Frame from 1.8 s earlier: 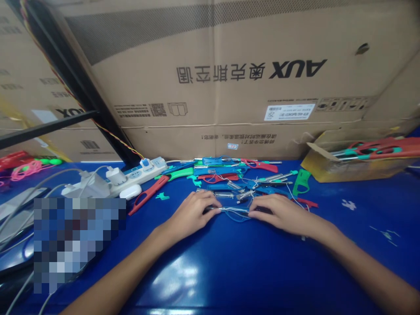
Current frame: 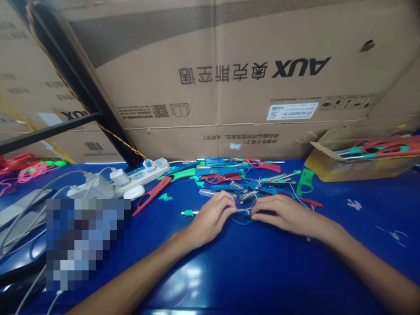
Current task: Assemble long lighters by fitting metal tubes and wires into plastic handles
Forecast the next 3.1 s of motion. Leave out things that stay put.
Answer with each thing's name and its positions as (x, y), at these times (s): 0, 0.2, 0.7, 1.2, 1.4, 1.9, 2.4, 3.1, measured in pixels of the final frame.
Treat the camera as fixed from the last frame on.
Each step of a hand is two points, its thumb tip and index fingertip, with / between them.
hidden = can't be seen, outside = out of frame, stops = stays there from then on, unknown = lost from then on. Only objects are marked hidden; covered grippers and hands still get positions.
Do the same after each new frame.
left hand: (236, 208)/(237, 214) (236, 209)/(237, 213) (236, 208)/(237, 214) (237, 209)/(237, 214) (236, 209)/(237, 213) (229, 211)/(228, 208) (228, 213)/(229, 216) (229, 215)/(234, 214)
right hand: (253, 218)/(252, 221) (253, 217)/(252, 219) (251, 217)/(253, 219) (252, 215)/(252, 216) (250, 218)/(245, 209) (248, 211)/(246, 213) (247, 205)/(245, 206) (245, 205)/(244, 206)

